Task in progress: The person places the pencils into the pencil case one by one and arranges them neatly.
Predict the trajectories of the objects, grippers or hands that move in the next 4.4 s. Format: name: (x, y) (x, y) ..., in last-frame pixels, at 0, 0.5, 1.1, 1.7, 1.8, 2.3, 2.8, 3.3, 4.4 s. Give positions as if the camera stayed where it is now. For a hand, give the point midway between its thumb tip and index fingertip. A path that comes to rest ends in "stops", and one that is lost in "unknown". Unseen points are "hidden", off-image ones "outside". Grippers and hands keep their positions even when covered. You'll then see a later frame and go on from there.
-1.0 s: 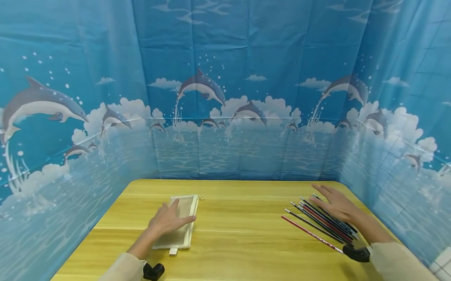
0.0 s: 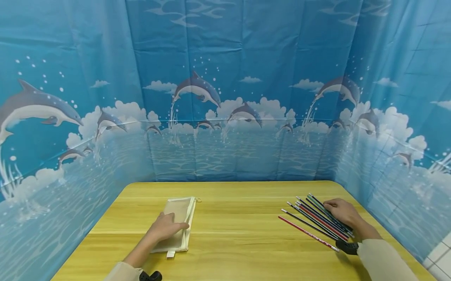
dark blue pencil: (330, 212) (330, 213) (328, 209) (324, 203) (322, 203) (309, 201) (303, 198) (296, 200) (268, 200)
right hand: (331, 203) (332, 206) (333, 205) (325, 200) (322, 200) (308, 196) (302, 195) (295, 196) (270, 198)

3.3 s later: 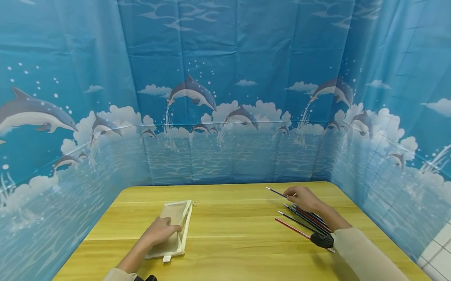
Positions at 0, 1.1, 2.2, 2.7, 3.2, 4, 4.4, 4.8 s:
dark blue pencil: (292, 201) (264, 203) (241, 208) (228, 213) (218, 215) (205, 220) (199, 221) (192, 223)
right hand: (292, 197) (266, 200) (246, 203) (233, 207) (223, 209) (211, 213) (205, 215) (198, 216)

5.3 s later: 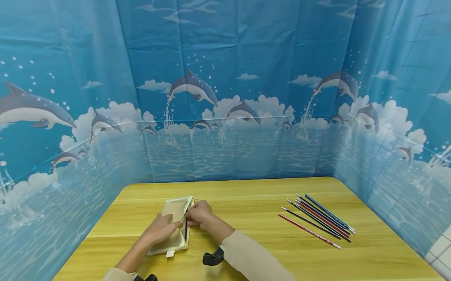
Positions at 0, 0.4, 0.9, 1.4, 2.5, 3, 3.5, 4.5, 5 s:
right hand: (193, 213) (191, 214) (191, 213) (197, 210) (227, 198) (245, 196) (264, 195) (302, 196) (322, 196)

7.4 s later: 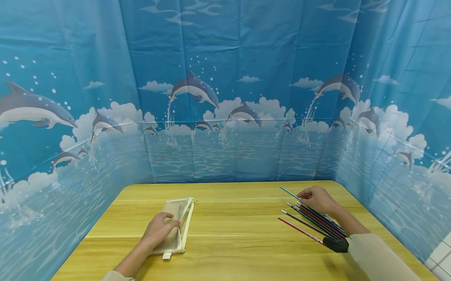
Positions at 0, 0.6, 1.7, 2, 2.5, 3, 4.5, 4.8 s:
teal pencil: (304, 202) (275, 204) (239, 209) (230, 211) (215, 217) (204, 220) (180, 220) (179, 220)
right hand: (304, 199) (276, 201) (241, 206) (232, 207) (218, 213) (208, 217) (190, 217) (188, 217)

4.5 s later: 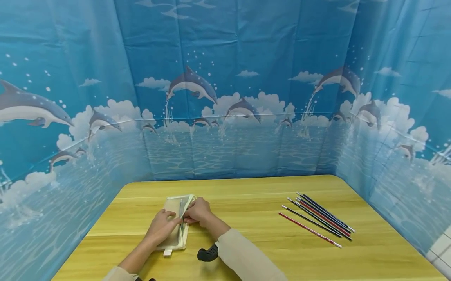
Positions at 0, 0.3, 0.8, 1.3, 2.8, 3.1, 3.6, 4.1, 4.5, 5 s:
right hand: (190, 215) (188, 215) (195, 210) (208, 203) (260, 192) (269, 192) (282, 193) (291, 194) (299, 194) (317, 197)

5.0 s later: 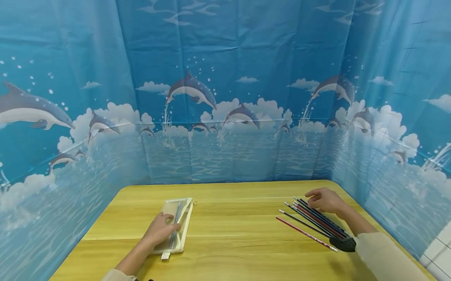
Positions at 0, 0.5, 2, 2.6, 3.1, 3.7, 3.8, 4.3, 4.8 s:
dark blue pencil: (326, 217) hidden (307, 204) (292, 204) (278, 205) (264, 209) (261, 208) (246, 211) (230, 216)

